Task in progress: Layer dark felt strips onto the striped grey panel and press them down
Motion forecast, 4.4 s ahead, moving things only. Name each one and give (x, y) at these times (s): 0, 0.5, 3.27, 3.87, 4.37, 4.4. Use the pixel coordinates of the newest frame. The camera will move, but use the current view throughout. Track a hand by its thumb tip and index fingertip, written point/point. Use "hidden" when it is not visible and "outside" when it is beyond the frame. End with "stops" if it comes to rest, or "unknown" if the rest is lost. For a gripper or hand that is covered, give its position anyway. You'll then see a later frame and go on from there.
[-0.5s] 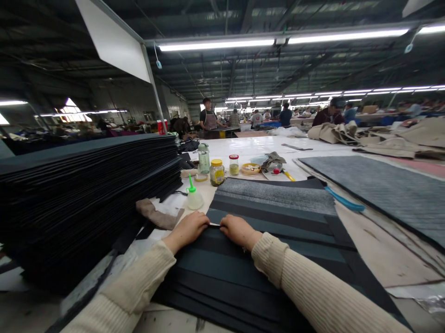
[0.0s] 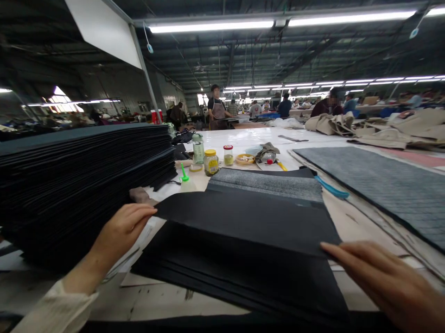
dark felt panel, black with a striped grey reverse: (240, 220) (243, 254) (251, 241) stops
beige wiping cloth: (141, 195) (141, 195) (196, 187) (291, 221) (284, 218) (286, 218)
left hand: (150, 219)/(156, 213) (154, 254)/(162, 250) (190, 197)/(192, 196) (304, 242)/(310, 248) (290, 235)/(297, 241) (294, 236)/(301, 242)
right hand: (354, 270)/(324, 248) outside/(318, 300) unknown

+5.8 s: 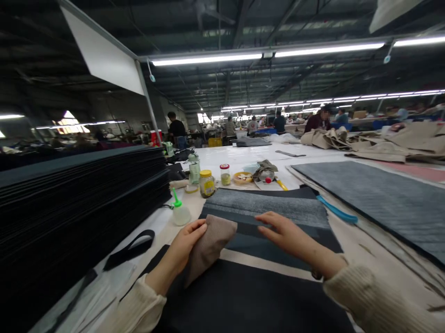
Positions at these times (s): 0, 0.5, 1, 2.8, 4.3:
beige wiping cloth: (210, 244) (149, 237) (144, 238) (155, 234) (268, 260)
squeeze bottle with green nozzle: (181, 214) (179, 213) (179, 202) (177, 217) (177, 217)
left hand: (210, 226)/(211, 222) (139, 218)/(141, 215) (134, 218)/(136, 213) (147, 219)/(146, 212) (301, 284)/(311, 291)
right hand: (261, 228)/(253, 220) (178, 225)/(185, 205) (185, 208)/(177, 194) (275, 262)/(265, 253) (353, 328)/(334, 311)

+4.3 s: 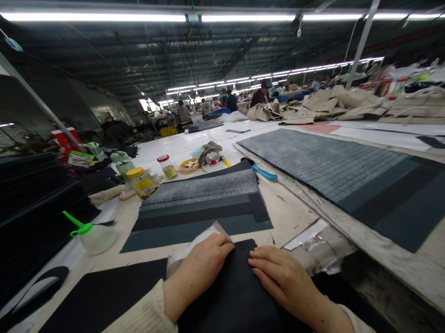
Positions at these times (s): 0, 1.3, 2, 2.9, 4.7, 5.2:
beige wiping cloth: (197, 245) (196, 244) (208, 239) (195, 238) hidden outside
left hand: (226, 253)/(236, 254) (222, 252)/(232, 250) (237, 250)/(245, 251) (216, 249)/(225, 251) unknown

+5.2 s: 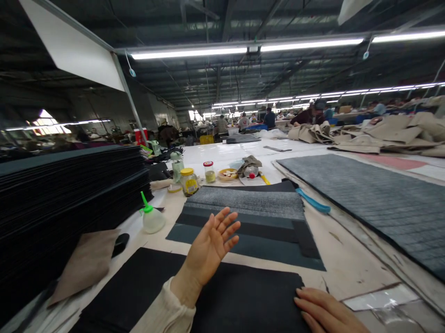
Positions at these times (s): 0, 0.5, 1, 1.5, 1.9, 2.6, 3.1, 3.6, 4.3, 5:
dark felt panel, black with a striped grey reverse: (247, 233) (247, 233) (247, 233) (247, 233) (247, 233) (247, 233) (239, 232) (242, 241) (246, 257) (232, 286)
left hand: (214, 213)/(228, 207) (214, 216)/(228, 211) (214, 217)/(229, 212) (223, 220)/(234, 218) (293, 278)/(303, 270) (298, 255)/(302, 264) (298, 256)/(298, 242) unknown

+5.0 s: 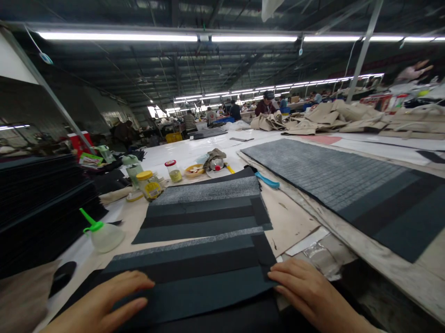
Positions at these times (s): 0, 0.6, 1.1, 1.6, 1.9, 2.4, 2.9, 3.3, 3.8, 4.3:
dark felt panel, black with a striped grey reverse: (191, 276) (189, 275) (195, 263) (195, 263) (193, 264) (182, 279) (175, 283) (176, 287) (175, 288) (171, 289)
left hand: (140, 297)/(150, 288) (258, 234)/(251, 231) (256, 227)/(261, 230) (257, 235)/(263, 236) (257, 235)/(263, 237) (239, 235)/(248, 236) (230, 238)/(238, 241) (225, 243)/(232, 243) (205, 247)/(213, 248) (188, 250)/(197, 251)
right hand: (281, 290)/(268, 279) (265, 259)/(258, 255) (265, 257)/(258, 254) (266, 258)/(258, 255) (273, 241)/(263, 227) (265, 242)/(253, 229) (258, 242)/(253, 245) (237, 244)/(234, 247) (220, 247)/(218, 251) (202, 252)/(203, 257)

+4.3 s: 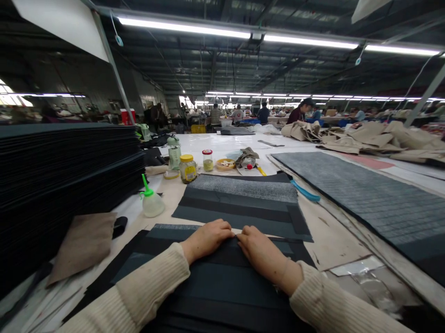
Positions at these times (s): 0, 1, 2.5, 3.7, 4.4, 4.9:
dark felt panel, black with a striped grey reverse: (222, 265) (211, 262) (209, 262) (221, 258) (208, 217) (222, 280)
left hand: (228, 236)/(235, 239) (194, 235)/(202, 238) (147, 233)/(155, 236) (154, 239)/(163, 232) (94, 232)/(110, 227) (109, 292)/(126, 276)
right hand: (242, 242)/(241, 246) (210, 238)/(208, 243) (173, 236)/(172, 242) (166, 239)/(170, 232) (285, 245)/(269, 231) unknown

